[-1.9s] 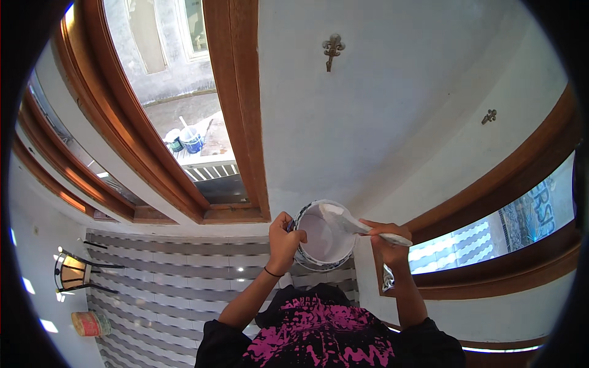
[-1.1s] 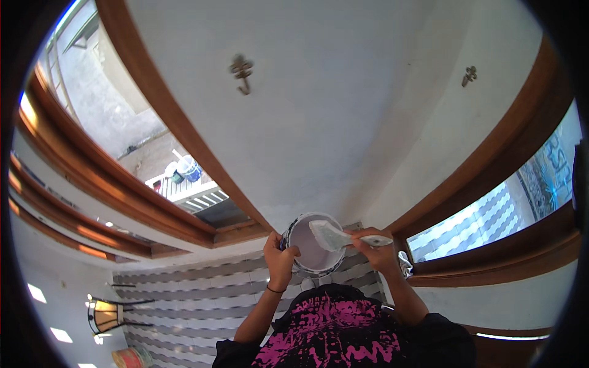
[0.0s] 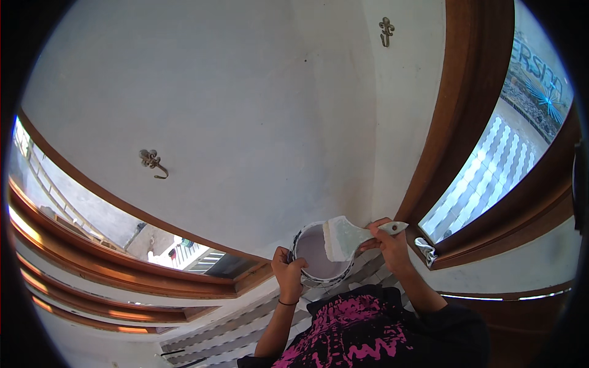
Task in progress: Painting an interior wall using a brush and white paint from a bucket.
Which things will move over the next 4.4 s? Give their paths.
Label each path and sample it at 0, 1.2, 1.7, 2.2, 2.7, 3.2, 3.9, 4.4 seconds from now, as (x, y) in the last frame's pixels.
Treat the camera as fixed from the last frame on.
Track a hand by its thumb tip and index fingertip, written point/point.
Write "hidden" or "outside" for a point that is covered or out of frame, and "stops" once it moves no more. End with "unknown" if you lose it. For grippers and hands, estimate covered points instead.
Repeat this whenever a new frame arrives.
white paint bucket: (322, 254) (304, 265) (287, 289) (284, 299) (286, 305) (277, 307) (275, 312) (271, 315)
wide white paintbrush: (356, 236) (360, 158) (353, 136) (355, 184) (350, 132) (348, 177) (349, 173) (352, 150)
left hand: (304, 261)/(292, 259) (291, 272)/(281, 270) (278, 295)/(269, 296) (273, 305)/(268, 304) (272, 311)/(268, 309) (268, 317)/(262, 314) (267, 322)/(261, 321) (265, 323)/(260, 323)
right hand: (375, 229)/(371, 228) (377, 162)/(376, 162) (368, 144)/(367, 143) (363, 184)/(361, 183) (361, 133)/(358, 131) (358, 185)/(357, 183) (354, 175)/(354, 173) (365, 158)/(363, 155)

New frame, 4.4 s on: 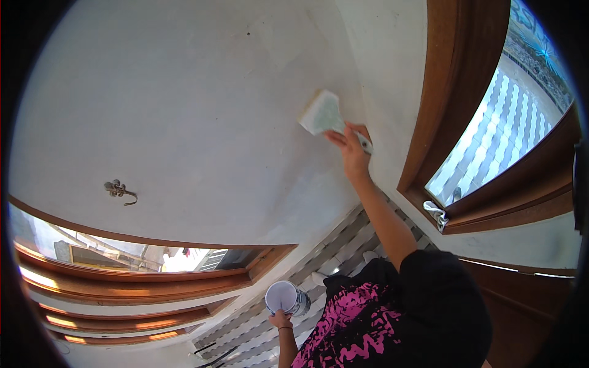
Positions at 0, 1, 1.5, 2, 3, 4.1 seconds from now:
wide white paintbrush: (333, 121) (340, 99) (345, 128) (344, 147) (321, 90) (316, 59)
right hand: (349, 128)/(347, 125) (351, 94)/(349, 95) (359, 134)/(357, 134) (347, 142)/(348, 142) (337, 92)/(338, 95) (340, 64)/(336, 60)

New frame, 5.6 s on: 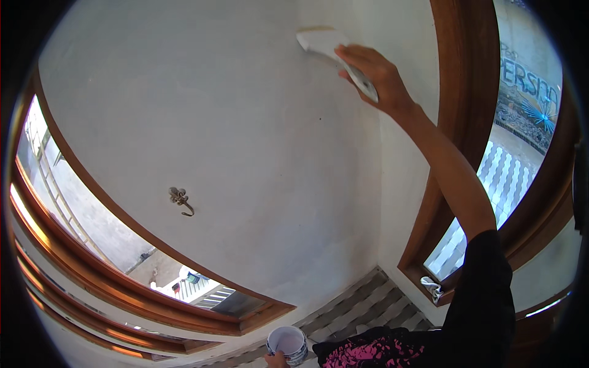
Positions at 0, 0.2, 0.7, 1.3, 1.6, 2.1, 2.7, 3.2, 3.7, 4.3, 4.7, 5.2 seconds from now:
white paint bucket: (287, 344) (289, 338) (305, 321) (322, 327) (327, 322) (331, 315) (325, 308) (330, 295) (327, 293) (317, 307) (317, 308) (310, 313)
wide white paintbrush: (337, 53) (358, 116) (368, 237) (330, 320) (327, 317) (323, 313) (354, 299) (371, 281) (382, 249) (383, 207) (390, 211) (379, 189)
left hand: (279, 349)/(273, 347) (279, 346)/(273, 344) (287, 327)/(280, 323) (305, 329)/(298, 325) (309, 323)/(302, 321) (312, 319)/(305, 316) (305, 314)/(296, 312) (314, 303)/(302, 301) (312, 302)/(300, 301) (301, 315)/(289, 313) (302, 315)/(289, 313) (295, 322)/(282, 321)
right hand: (346, 72)/(340, 51) (368, 139)/(364, 118) (377, 229)/(372, 228) (335, 319)/(331, 319) (324, 318)/(323, 317) (318, 312)/(317, 311) (364, 297)/(363, 295) (386, 280)/(377, 275) (395, 252)/(388, 247) (391, 206)/(390, 207) (396, 208)/(395, 206) (388, 191)/(387, 190)

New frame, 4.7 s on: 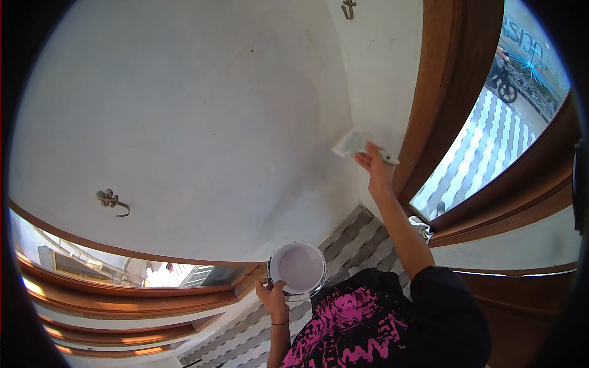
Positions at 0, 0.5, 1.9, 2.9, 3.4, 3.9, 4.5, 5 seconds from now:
white paint bucket: (297, 270) (292, 276) (284, 285) (281, 288) stops
wide white paintbrush: (362, 149) (346, 126) (342, 138) (334, 116) (360, 162) (352, 126) (341, 112) (338, 149)
left hand: (283, 280)/(270, 281) (278, 289)/(265, 290) (272, 299)/(259, 301) stops
right hand: (369, 145)/(368, 143) (357, 126)/(355, 125) (356, 146)/(353, 139) (347, 124)/(345, 118) (365, 158)/(363, 157) (359, 119)/(356, 118) (356, 117)/(351, 113) (340, 140)/(340, 141)

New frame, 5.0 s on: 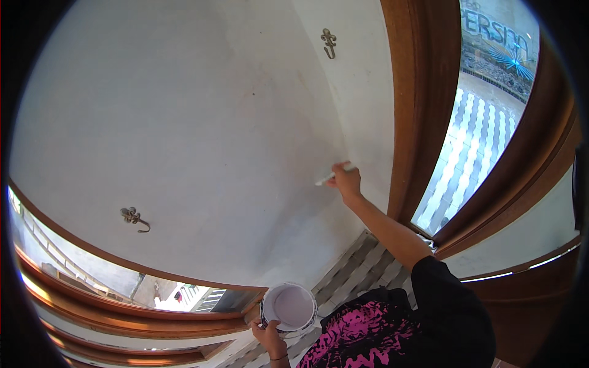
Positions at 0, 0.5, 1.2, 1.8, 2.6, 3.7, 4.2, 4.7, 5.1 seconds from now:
white paint bucket: (288, 309) (287, 309) (291, 313) (297, 311) (304, 312) (307, 309) (312, 303) (313, 297) (313, 291)
wide white paintbrush: (333, 176) (279, 53) (283, 63) (286, 85) (281, 70) (316, 301) (308, 299) (325, 287) (322, 283)
left hand: (278, 322)/(264, 321) (276, 322)/(264, 321) (281, 327)/(267, 326) (282, 324)/(271, 322) (288, 321)/(280, 320) (289, 316)/(281, 315) (296, 313)/(286, 312) (294, 306)/(284, 306) (292, 300)/(281, 299)
right hand: (334, 167)/(334, 168) (277, 35)/(278, 40) (300, 76)/(285, 61) (307, 90)/(284, 87) (302, 84)/(284, 73) (318, 303)/(316, 302) (305, 301)/(304, 299) (334, 289)/(332, 286) (341, 289)/(335, 283)

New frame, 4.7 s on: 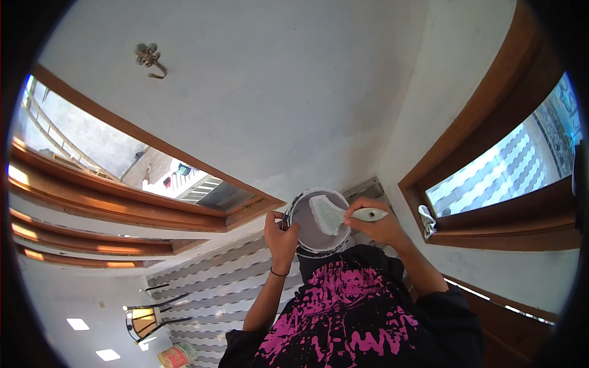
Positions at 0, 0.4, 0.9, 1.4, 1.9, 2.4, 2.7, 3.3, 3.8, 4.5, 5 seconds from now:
white paint bucket: (318, 222) (323, 214) (320, 214) (320, 213) (319, 213) (321, 213) (322, 210) (321, 211) (311, 217) (313, 220) (307, 223)
wide white paintbrush: (341, 215) (352, 208) (344, 207) (349, 201) (351, 206) (368, 193) (362, 202) (401, 143) (418, 68) outside (404, 101)
left hand: (294, 223)/(284, 220) (297, 216)/(285, 211) (295, 220)/(283, 211) (295, 216)/(283, 210) (296, 214)/(283, 209) (299, 216)/(286, 211) (301, 213)/(288, 207) (300, 217)/(287, 211) (292, 222)/(278, 218) (293, 223)/(280, 219) (288, 227)/(275, 222)
right hand: (349, 222)/(348, 217) (369, 224)/(368, 215) (360, 221)/(358, 216) (365, 216)/(365, 210) (366, 217)/(365, 211) (391, 193)/(385, 189) (378, 209)/(376, 202) (416, 150)/(410, 146) (431, 71)/(428, 71) outside (415, 107)/(414, 104)

